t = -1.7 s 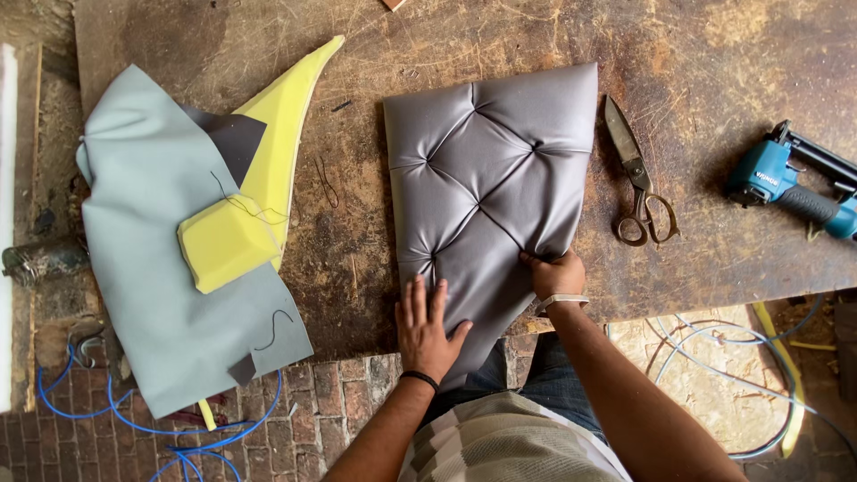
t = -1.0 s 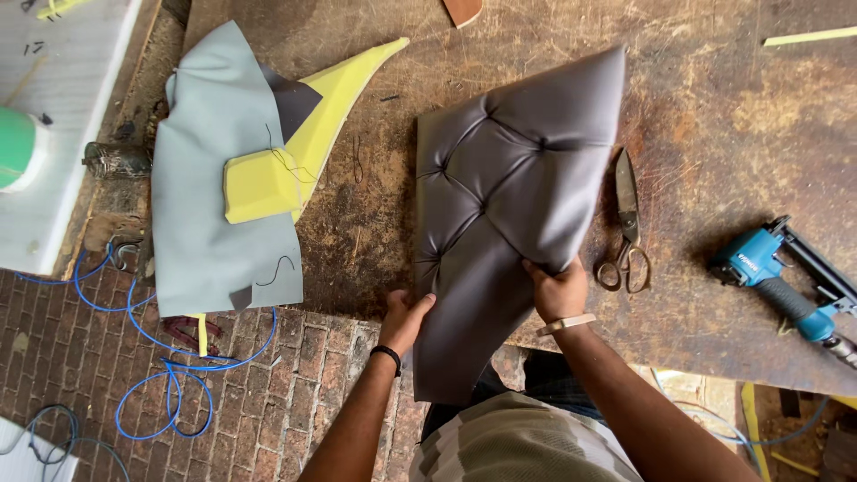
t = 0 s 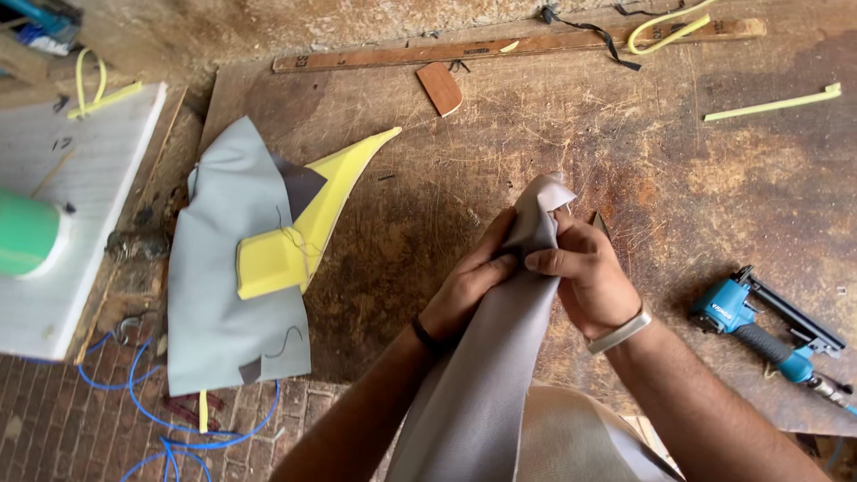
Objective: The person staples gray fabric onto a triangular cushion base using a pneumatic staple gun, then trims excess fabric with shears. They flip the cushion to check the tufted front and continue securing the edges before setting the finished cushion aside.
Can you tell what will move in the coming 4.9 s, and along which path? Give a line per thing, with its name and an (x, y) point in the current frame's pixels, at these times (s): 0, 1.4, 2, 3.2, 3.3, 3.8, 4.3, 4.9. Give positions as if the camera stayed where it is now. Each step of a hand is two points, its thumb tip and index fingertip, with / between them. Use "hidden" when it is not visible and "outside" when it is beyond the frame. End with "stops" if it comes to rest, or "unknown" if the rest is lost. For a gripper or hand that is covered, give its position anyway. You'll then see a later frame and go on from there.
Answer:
gray tufted cushion with plywood back: (489, 341) (446, 269) (455, 279) (458, 298) (458, 296) (488, 260) (482, 242) (470, 226)
blue pneumatic staple gun: (763, 325) (763, 325) (763, 325) (610, 245) (612, 241) (738, 273) (738, 291) (738, 291)
left hand: (509, 254)/(511, 208) (442, 212)/(469, 219) (487, 220)/(482, 226) (522, 243)/(505, 225) (524, 242)/(507, 224) (494, 208)/(491, 195) (477, 235)/(457, 185) (429, 143)/(455, 121)
right hand: (528, 256)/(524, 235) (475, 212)/(465, 229) (609, 250)/(620, 245) (600, 287)/(595, 282) (600, 284)/(587, 269) (705, 292)/(736, 262) (583, 212)/(549, 214) (481, 192)/(468, 206)

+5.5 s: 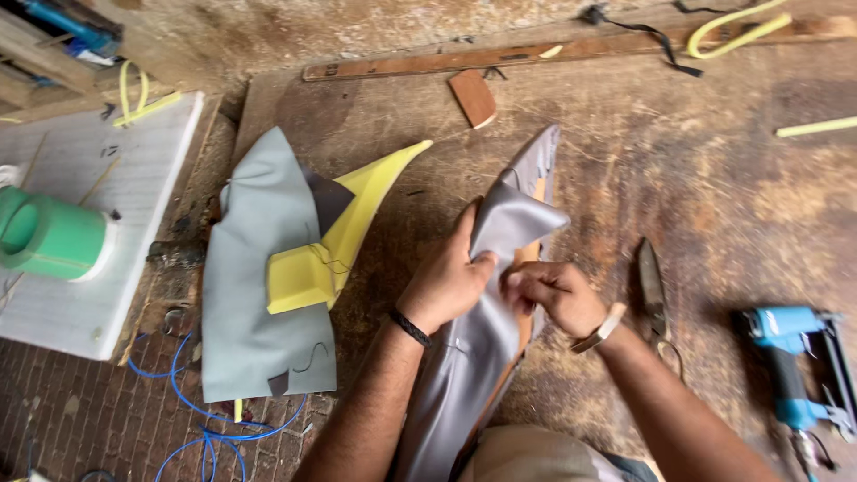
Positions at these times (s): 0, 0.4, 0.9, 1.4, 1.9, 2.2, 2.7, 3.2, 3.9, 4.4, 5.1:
gray tufted cushion with plywood back: (489, 308) (482, 334) (486, 347) (482, 361) (476, 348) (482, 345) (481, 352) (478, 356) (491, 348) (473, 346) (473, 344)
blue pneumatic staple gun: (797, 361) (771, 348) (685, 320) (580, 290) (555, 317) (607, 296) (578, 275) (572, 299) (604, 272) (557, 357) (597, 307)
left hand: (494, 251)/(480, 195) (480, 271)/(459, 205) (489, 295)/(457, 227) (513, 312)/(479, 219) (484, 272)/(465, 236) (491, 285)/(463, 239) (495, 309)/(477, 242) (491, 311)/(480, 231) (491, 307)/(499, 217) (437, 300)/(475, 258) (477, 313)/(441, 240)
right hand: (521, 279)/(517, 289) (738, 383)/(811, 355) (666, 357)/(671, 307) (592, 328)/(591, 293) (569, 356)/(584, 347) (602, 337)/(599, 286) (580, 317)/(584, 287) (577, 343)/(582, 301) (613, 330)/(599, 291) (569, 392)/(569, 373) (591, 356)/(589, 303)

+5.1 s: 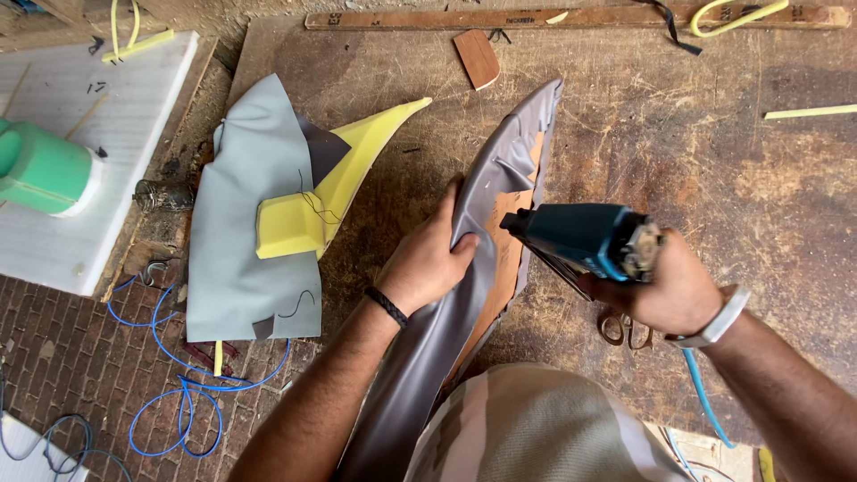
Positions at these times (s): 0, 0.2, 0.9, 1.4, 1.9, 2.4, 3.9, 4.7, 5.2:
gray tufted cushion with plywood back: (469, 274) (474, 277) (466, 283) (464, 270) (435, 216) (428, 238) (449, 209) (447, 220) (442, 224)
blue pneumatic staple gun: (589, 244) (555, 233) (547, 263) (653, 261) (725, 312) (709, 296) stops
large metal shears: (624, 321) (624, 321) (624, 321) (624, 321) (624, 321) (613, 258) (436, 267) (393, 277) (379, 285)
left hand: (475, 244)/(446, 173) (476, 242)/(450, 175) (458, 201)/(471, 163) (474, 232)/(470, 184) (359, 205)/(359, 193) (372, 264)/(377, 255) (457, 268)/(456, 273) (468, 269)/(469, 274) (437, 284)/(434, 244)
right hand: (580, 286)/(582, 239) (568, 275)/(578, 256) (564, 300)/(569, 287) (645, 297)/(665, 290) (654, 319)/(650, 302) (608, 302)/(621, 276) (520, 299)/(538, 282) (486, 301)/(498, 272) (482, 312)/(493, 288)

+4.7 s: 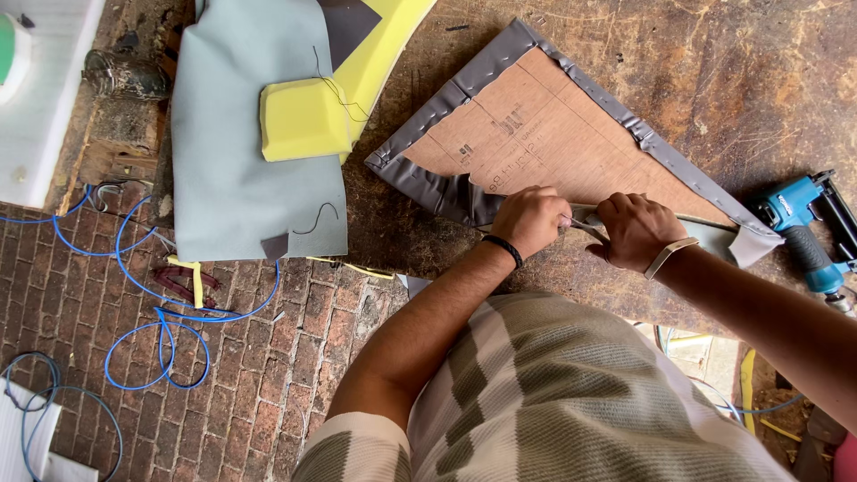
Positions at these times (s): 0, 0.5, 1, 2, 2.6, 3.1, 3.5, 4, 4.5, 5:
gray tufted cushion with plywood back: (536, 147) (542, 153) (548, 152) (538, 174) (543, 176) (540, 176) (581, 183) (593, 179) (577, 176) (553, 179)
large metal shears: (583, 225) (553, 233) (531, 241) (447, 218) (452, 215) (654, 259) (729, 322) (721, 322) (703, 323) (719, 333)
long gray fabric strip: hidden hidden (532, 203) (520, 229) (547, 215) outside stops
left hand: (561, 209)/(563, 215) (529, 228)/(529, 179) (493, 219)/(493, 213) (501, 247)/(503, 247) (531, 222)/(529, 216) (579, 209)/(580, 192) (653, 253)/(657, 241) (643, 260)/(640, 253) (627, 256)/(617, 252) (647, 236)/(651, 233)
right hand: (585, 247)/(598, 212) (580, 260)/(587, 231) (544, 268)/(566, 237) (488, 274)/(511, 258) (487, 275)/(504, 275) (612, 294)/(612, 311) (697, 373)/(692, 395) (722, 376)/(713, 400) (686, 371)/(706, 404) (710, 372)/(707, 413)

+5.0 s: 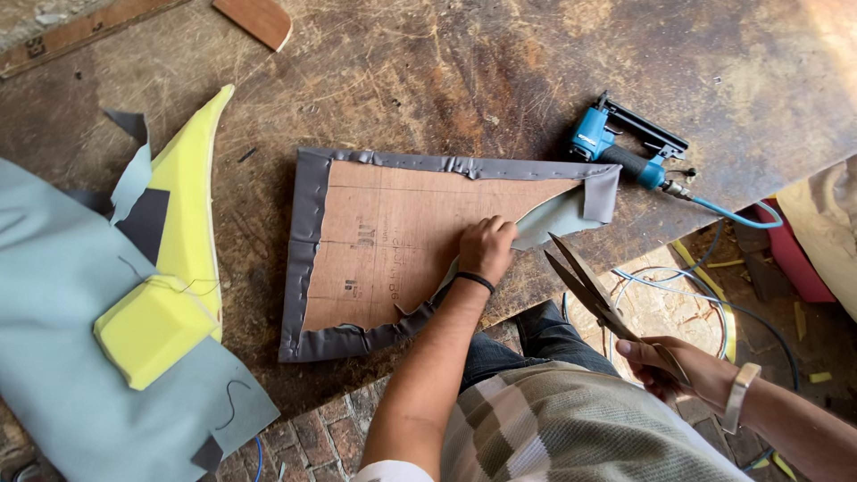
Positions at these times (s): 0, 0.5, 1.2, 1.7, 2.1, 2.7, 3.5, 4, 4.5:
gray tufted cushion with plywood back: (408, 241) (413, 239) (399, 249) (386, 258) (414, 246) (451, 239) (450, 244) (424, 236) (416, 240)
large metal shears: (605, 311) (591, 295) (598, 280) (637, 316) (649, 321) (633, 267) (684, 307) (655, 262) (654, 276)
small rectangular gray fabric scrap: hidden hidden hidden hidden hidden hidden hidden (606, 264) (595, 280)
left hand: (513, 236)/(513, 235) (506, 240)/(512, 245) (520, 222)/(530, 229) (520, 238)/(524, 228) (604, 225)/(567, 223) (621, 218)/(619, 221) (612, 255)/(613, 260) (601, 272)/(605, 273) (588, 282)/(591, 287)
right hand: (622, 338)/(642, 371) (594, 330)/(628, 355) (603, 314)/(621, 349) (651, 356)/(667, 389) (665, 369)/(654, 383) (637, 314)/(617, 322) (721, 344)/(737, 362) (724, 255)/(714, 292) (719, 279)/(719, 297)

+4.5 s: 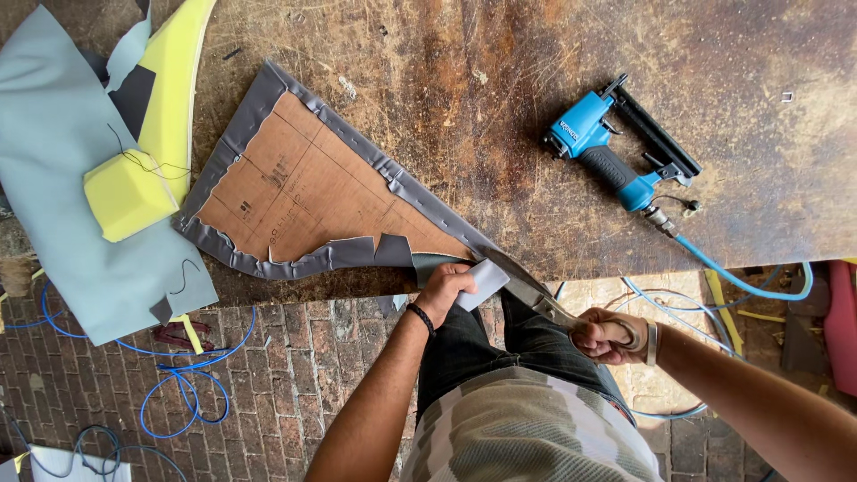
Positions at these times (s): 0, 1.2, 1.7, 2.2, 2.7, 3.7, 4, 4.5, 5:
gray tufted cushion with plywood back: (315, 194) (324, 196) (323, 211) (324, 204) (329, 189) (316, 187) stops
blue pneumatic staple gun: (616, 145) (616, 145) (616, 145) (616, 145) (616, 145) (610, 255) (539, 295) (536, 286) (593, 273)
large metal shears: (546, 301) (497, 148) stops
small rectangular gray fabric scrap: (482, 284) (261, 174) stops
left hand: (473, 282)/(475, 288) (483, 265)/(492, 230) (516, 245)/(500, 223) (514, 250)/(507, 222) (489, 280)/(512, 228) (503, 206)/(508, 206) stops
right hand: (597, 327)/(600, 345) (551, 219)/(554, 209) (517, 258)/(508, 259) (506, 258)/(506, 271) (520, 233)/(512, 241) (564, 255)/(574, 263) (505, 296)/(503, 305) (500, 289)/(498, 299) (542, 265)/(563, 269)

